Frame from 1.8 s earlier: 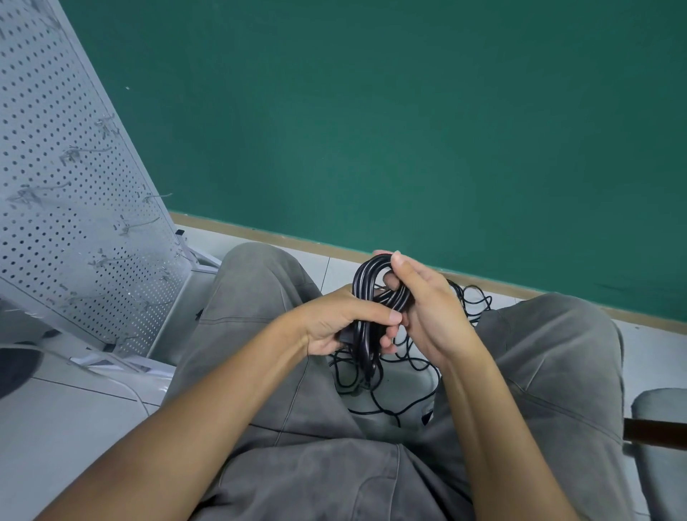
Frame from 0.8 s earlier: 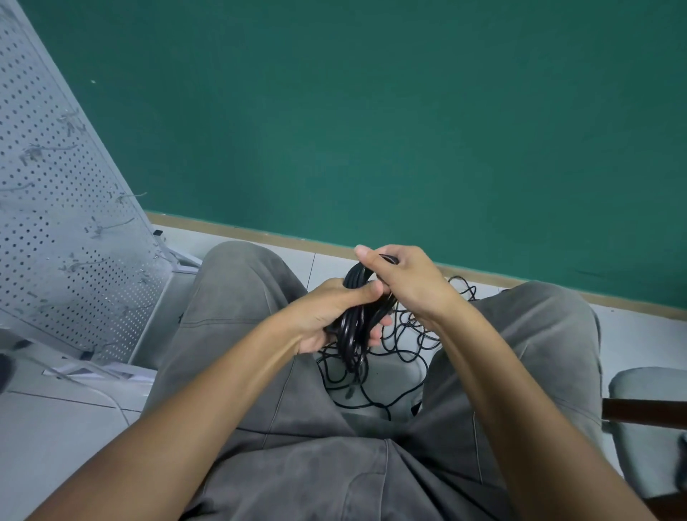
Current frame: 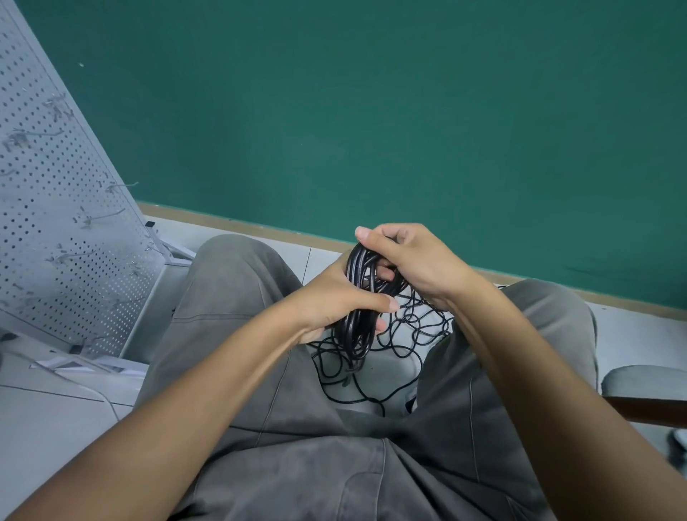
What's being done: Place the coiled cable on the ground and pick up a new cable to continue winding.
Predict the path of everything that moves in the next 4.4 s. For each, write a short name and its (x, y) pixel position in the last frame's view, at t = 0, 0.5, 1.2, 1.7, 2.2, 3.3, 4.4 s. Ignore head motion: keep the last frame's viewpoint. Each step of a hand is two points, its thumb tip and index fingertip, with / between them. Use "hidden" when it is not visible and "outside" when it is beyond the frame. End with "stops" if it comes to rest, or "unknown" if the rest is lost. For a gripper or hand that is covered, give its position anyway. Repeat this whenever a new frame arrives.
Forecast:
black coiled power cable: (360, 292) (352, 277) (351, 286) (306, 238) (265, 226) (328, 257) (331, 263)
left hand: (396, 306)/(389, 275) (388, 294)/(391, 267) (389, 302)/(371, 306) (327, 218)/(322, 240) (280, 210)/(283, 234) (362, 267)/(345, 275) (356, 266)/(372, 267)
right hand: (355, 230)/(365, 259) (354, 219)/(346, 243) (356, 233)/(345, 247) (356, 270)/(305, 295) (318, 306)/(303, 302) (365, 282)/(362, 284) (358, 239)/(362, 239)

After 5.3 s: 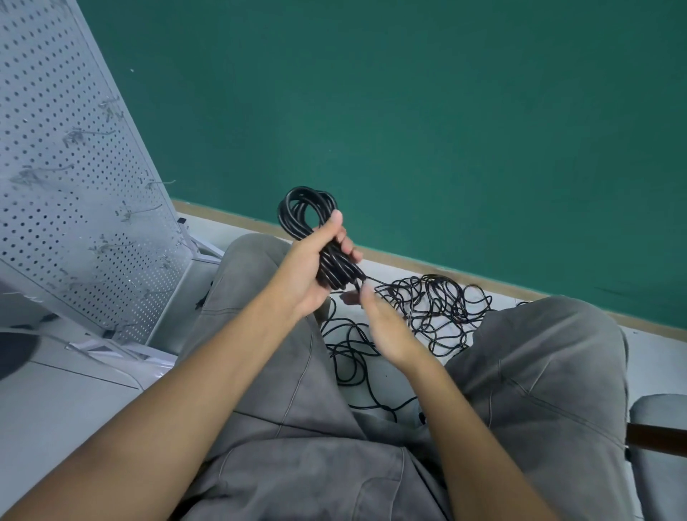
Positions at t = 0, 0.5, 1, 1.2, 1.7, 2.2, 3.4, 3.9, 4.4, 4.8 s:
black coiled power cable: (322, 238) (305, 235) (402, 102) outside hidden hidden (403, 61) (363, 138) (373, 228) (371, 271)
left hand: (345, 214)/(343, 241) (322, 211)/(322, 236) (439, 62)/(430, 93) outside unknown
right hand: (359, 283)/(338, 295) (409, 317)/(408, 315) (653, 59)/(637, 68) outside unknown

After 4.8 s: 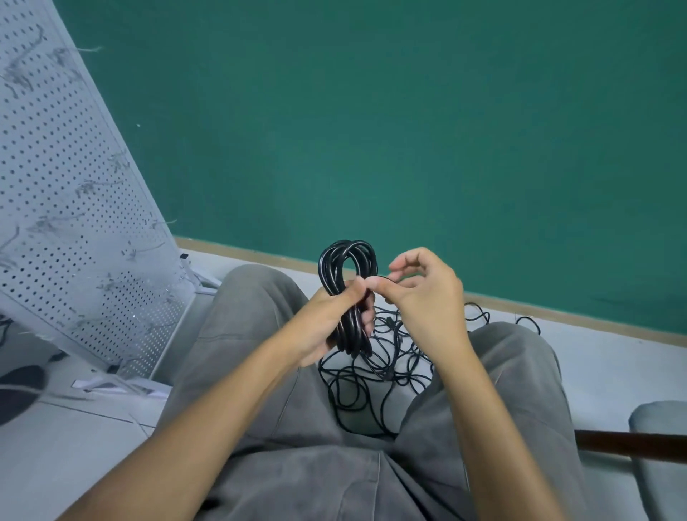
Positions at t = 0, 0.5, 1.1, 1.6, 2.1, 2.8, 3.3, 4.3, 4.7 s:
black coiled power cable: (348, 292) (320, 294) (336, 302) (320, 293) (261, 268) (322, 283) (324, 283) (318, 248) (331, 252)
left hand: (373, 274)/(375, 307) (351, 287)/(345, 304) (357, 296)/(376, 301) (347, 279)/(350, 296) (271, 248)/(277, 261) (319, 253)/(344, 287) (352, 288)/(349, 302) (348, 249)/(343, 260) (361, 269)/(364, 255)
right hand: (366, 279)/(392, 271) (371, 311)/(376, 304) (362, 280)/(379, 270) (367, 284)/(343, 299) (324, 337)/(336, 354) (331, 286)/(362, 263) (351, 286)/(354, 279) (371, 246)/(367, 245) (365, 225)/(370, 227)

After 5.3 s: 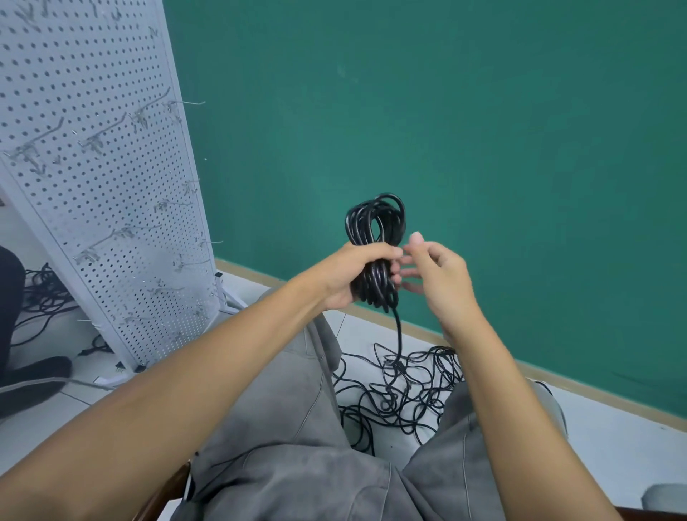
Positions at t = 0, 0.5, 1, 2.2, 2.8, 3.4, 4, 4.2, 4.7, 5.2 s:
black coiled power cable: (376, 249) (363, 194) (410, 168) (388, 234) (398, 253) (392, 236) (359, 214) (358, 215) (385, 219) (405, 241)
left hand: (400, 257)/(394, 265) (377, 192)/(376, 199) (417, 170)/(404, 187) (420, 241)/(410, 253) (428, 266)/(436, 253) (424, 235)/(411, 253) (379, 206)/(375, 217) (374, 203)/(371, 214) (404, 218)/(395, 227) (436, 244)/(429, 254)
right hand: (413, 235)/(399, 257) (391, 277)/(393, 297) (419, 265)/(417, 247) (426, 290)/(420, 292) (438, 230)/(438, 224) (449, 229)/(421, 250) (388, 307)/(386, 292) (387, 308)/(383, 281) (421, 258)/(415, 235) (424, 245)/(441, 245)

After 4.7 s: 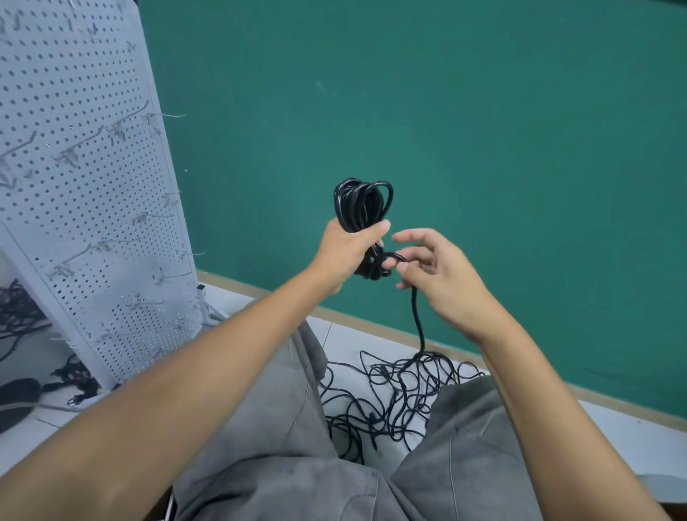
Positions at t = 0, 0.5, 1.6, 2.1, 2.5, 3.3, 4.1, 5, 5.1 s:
black coiled power cable: (365, 228) (384, 248) (389, 276) (382, 272) (364, 242) (356, 232) (385, 257) (379, 268) (382, 271)
left hand: (384, 226)/(375, 235) (414, 250)/(408, 261) (411, 286)/(422, 278) (408, 276)/(403, 281) (384, 236)/(381, 242) (373, 234)/(360, 244) (408, 261)/(409, 268) (405, 273)/(402, 287) (403, 278)/(404, 283)
right hand: (400, 265)/(394, 242) (403, 252)/(419, 252) (416, 243)/(418, 242) (415, 249)/(409, 259) (411, 258)/(380, 282) (384, 292)/(380, 285) (416, 261)/(420, 262) (410, 258)/(419, 256) (409, 255)/(418, 255)

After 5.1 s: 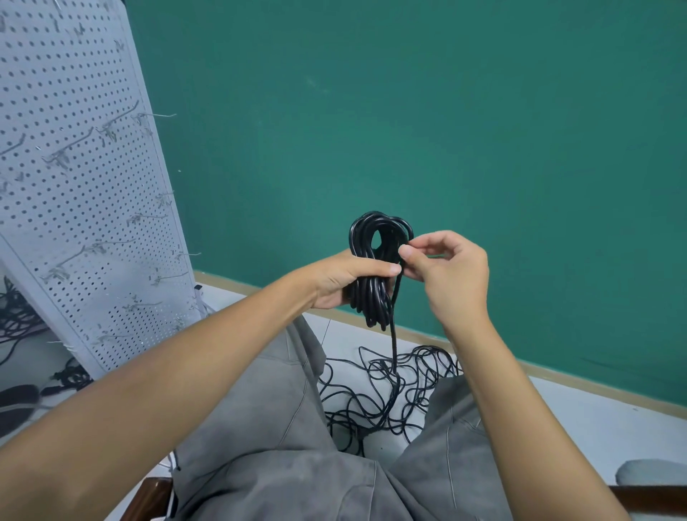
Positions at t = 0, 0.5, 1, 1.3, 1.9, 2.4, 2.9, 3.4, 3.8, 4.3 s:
black coiled power cable: (376, 265) (377, 263) (351, 230) (334, 235) (319, 223) (333, 227) (361, 264) (351, 266) (390, 294) (418, 308)
left hand: (397, 272)/(399, 277) (401, 270)/(394, 275) (368, 225)/(363, 230) (351, 229)/(345, 238) (333, 216)/(328, 221) (345, 231)/(333, 235) (380, 265)/(373, 272) (372, 262)/(366, 271) (423, 304)/(398, 307) (449, 326)/(434, 325)
right hand: (403, 249)/(411, 249) (400, 246)/(410, 252) (396, 267)/(377, 281) (369, 313)/(381, 326) (399, 287)/(398, 309) (390, 290)/(384, 292) (425, 243)/(405, 244) (441, 226)/(419, 227) (417, 201)/(403, 206) (396, 194)/(389, 216)

